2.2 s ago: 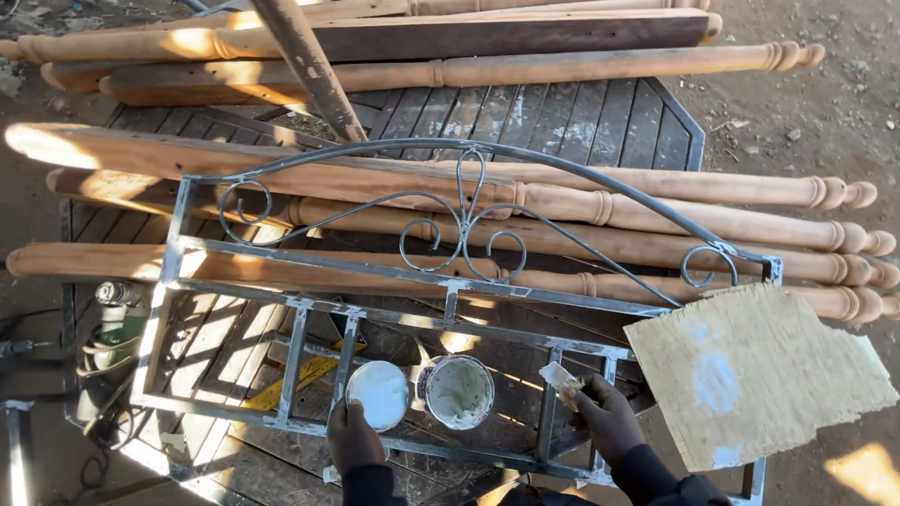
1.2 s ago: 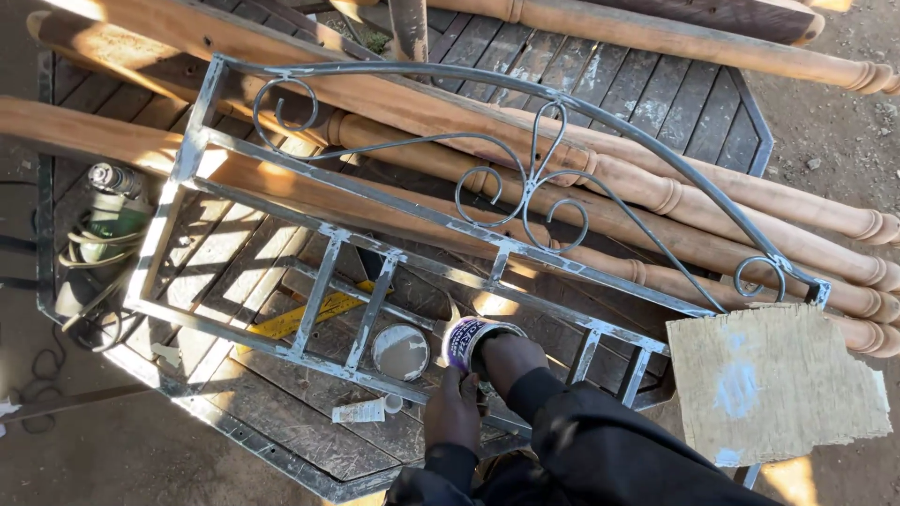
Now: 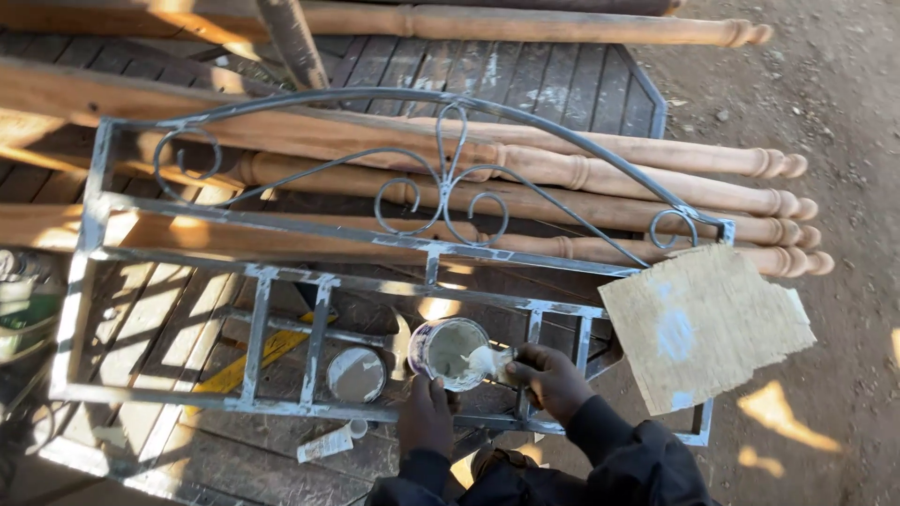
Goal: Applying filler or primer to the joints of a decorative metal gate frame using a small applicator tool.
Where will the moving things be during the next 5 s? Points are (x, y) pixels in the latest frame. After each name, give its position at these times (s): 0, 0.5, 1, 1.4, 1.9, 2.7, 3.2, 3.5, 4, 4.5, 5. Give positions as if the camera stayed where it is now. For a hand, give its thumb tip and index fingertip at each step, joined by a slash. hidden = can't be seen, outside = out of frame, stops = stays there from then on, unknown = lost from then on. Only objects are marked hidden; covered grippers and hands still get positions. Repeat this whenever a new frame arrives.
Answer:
open can of filler: (453, 353) (472, 360) (481, 349) stops
small putty spreader: (492, 363) (505, 376) (613, 362) (765, 376) (779, 328) (738, 324) (694, 337) (671, 343) (625, 298) (597, 252) (573, 296)
plywood mixing board: (703, 325) (703, 325) (703, 325) (703, 323) (717, 336) (697, 332) (670, 331) (618, 286) (587, 254) stops
left hand: (438, 382)/(437, 392) (442, 384)/(450, 398) (559, 404)/(559, 424) (652, 372)/(638, 361) (654, 356)/(649, 371) (652, 330)/(645, 331) (620, 335)/(612, 344) (557, 306)/(551, 312) (517, 298)/(512, 298) (538, 319)/(504, 322) (542, 316)/(524, 314)
right hand: (507, 367)/(505, 364) (515, 383)/(510, 382) (617, 375)/(609, 369) (759, 395)/(747, 389) (764, 351)/(770, 353) (722, 333)/(729, 339) (663, 390)/(673, 388) (668, 357)/(680, 358) (631, 307)/(640, 310) (592, 262)/(602, 267) (573, 310)/(584, 309)

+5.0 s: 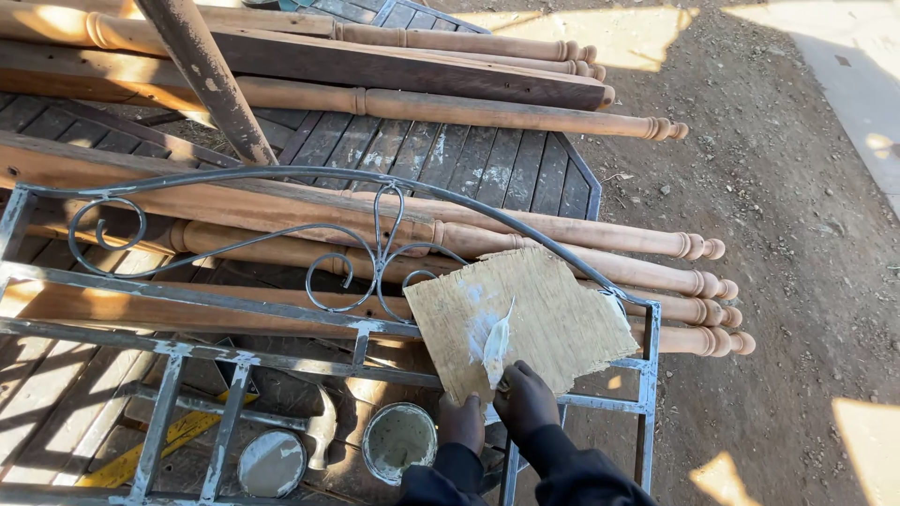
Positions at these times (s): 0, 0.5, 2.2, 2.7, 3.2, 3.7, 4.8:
small putty spreader: (498, 377) (535, 355) (529, 345) stops
white hardener tube: hidden hidden (309, 497) (443, 467) (451, 470) (463, 466) (465, 463)
left hand: (472, 394)/(457, 390) (401, 438)/(409, 440) outside/(337, 501) (419, 468)/(413, 438) (442, 449)/(428, 475) (457, 444)/(437, 468) (446, 432)/(436, 469)
right hand: (501, 390)/(511, 389) (535, 372)/(549, 364) (483, 399)/(482, 391) (456, 444)/(442, 411) (467, 491)/(444, 450) (471, 472)/(462, 443) (456, 478)/(466, 454)

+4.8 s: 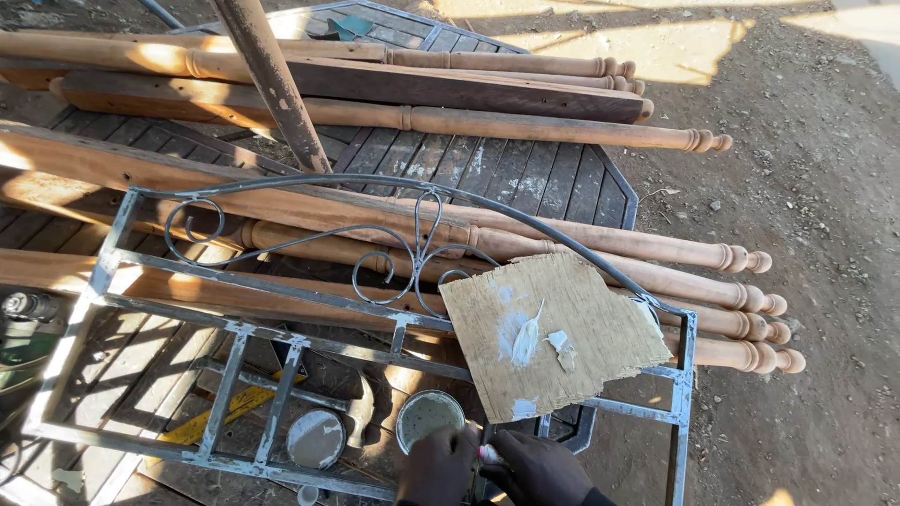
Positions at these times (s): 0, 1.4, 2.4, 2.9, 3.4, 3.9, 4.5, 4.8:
white hardener tube: (492, 455) (552, 332) (561, 344) (486, 414) (496, 442) (491, 441) (496, 445) (491, 451)
small white tube cap: hidden hidden (397, 414) (456, 407) (466, 435) (461, 437) (463, 445) (459, 449)
left hand: (475, 422)/(464, 457) (390, 411)/(393, 440) (400, 414)/(401, 416) (459, 416)/(461, 396) (465, 448)/(473, 421) (459, 429)/(456, 415) (451, 449)/(464, 446) (459, 445)/(458, 445)
right hand: (483, 468)/(494, 447) (545, 334)/(561, 340) (554, 358)/(549, 344) (475, 426)/(476, 406) (494, 441)/(491, 433) (489, 446)/(487, 435) (486, 451)/(486, 437) (484, 456)/(484, 436)

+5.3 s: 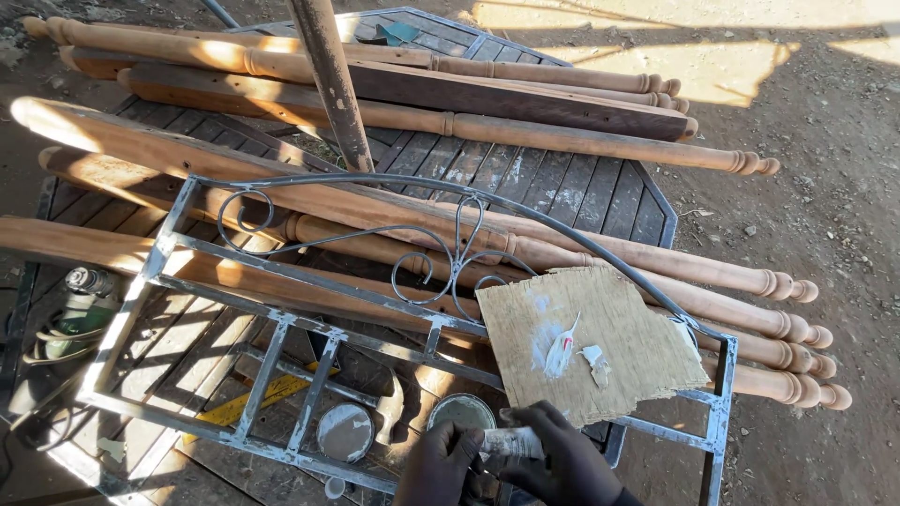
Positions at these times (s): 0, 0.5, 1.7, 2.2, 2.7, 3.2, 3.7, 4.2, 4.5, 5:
small putty spreader: (595, 364) (595, 364) (595, 364) (595, 364) (595, 364) (588, 359) (609, 353) (643, 333) (599, 341) (550, 332)
plywood mixing board: (585, 344) (585, 344) (585, 344) (585, 344) (585, 344) (570, 345) (574, 353) (553, 339) (529, 355) (531, 356)
white hardener tube: (512, 444) (508, 448) (494, 471) (353, 449) hidden hidden hidden hidden hidden hidden
left hand: (483, 437)/(480, 445) (481, 434)/(481, 437) (470, 437)/(460, 469) (328, 460)/(342, 484) unknown
right hand: (507, 456)/(509, 427) (508, 445)/(500, 404) (502, 474)/(493, 414) (501, 487)/(503, 432) (564, 437)/(571, 423) (592, 381)/(611, 370) (600, 368)/(613, 364) (638, 350)/(654, 353) (603, 351)/(603, 348) (551, 345)/(552, 339)

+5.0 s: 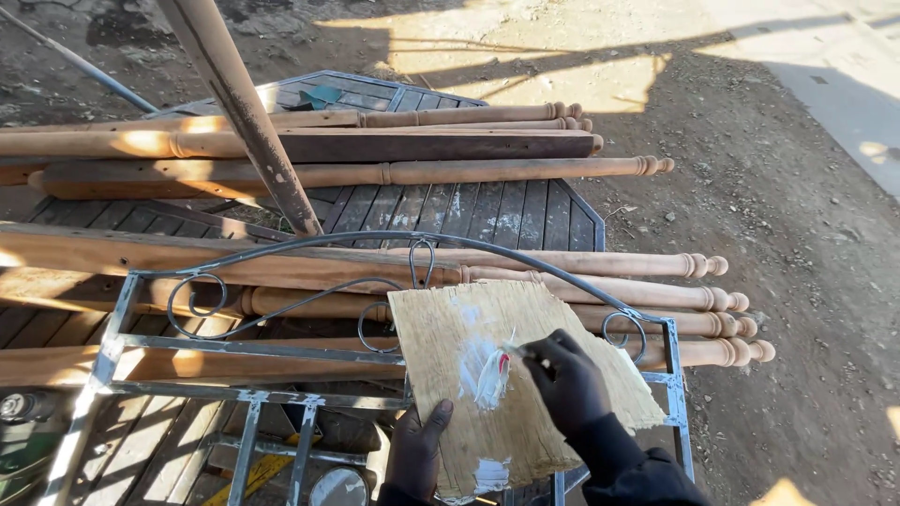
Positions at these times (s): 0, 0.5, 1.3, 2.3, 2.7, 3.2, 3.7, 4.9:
small putty spreader: (520, 351) (479, 372) (509, 352) (482, 367) (510, 363) (492, 393) (496, 402) (506, 386)
plywood mixing board: (509, 377) (496, 359) (500, 361) (496, 363) (495, 365) (499, 369) (496, 365) (506, 372)
right hand: (524, 363)/(524, 357) (498, 376)/(496, 376) (506, 373)/(507, 371) (500, 377)/(496, 376) (501, 372)/(508, 382) (505, 384)/(509, 391) (510, 397)/(518, 406) (515, 383)/(521, 391)

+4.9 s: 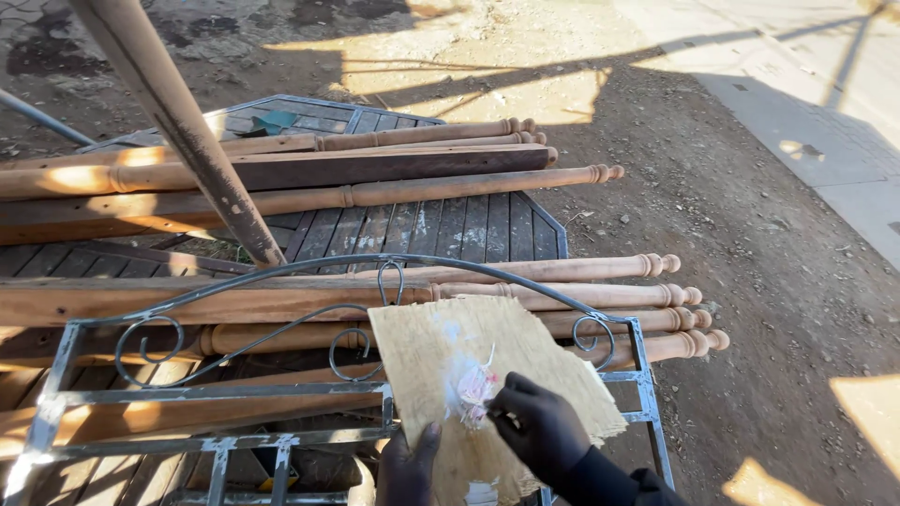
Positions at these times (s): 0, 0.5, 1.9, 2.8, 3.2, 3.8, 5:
small putty spreader: (489, 406) (499, 406) (510, 396) (496, 389) (524, 357) (500, 377) (489, 380)
left hand: (437, 424)/(441, 416) (434, 419)/(436, 412) (431, 422)/(430, 410) (434, 423)/(429, 411) (436, 422)/(437, 418) (427, 416)/(427, 404) (436, 414)/(438, 405)
right hand: (497, 400)/(504, 408) (504, 411)/(508, 415) (498, 403)/(506, 414) (512, 387)/(522, 393) (524, 375)/(535, 382) (512, 390)/(515, 391) (508, 387)/(505, 384)

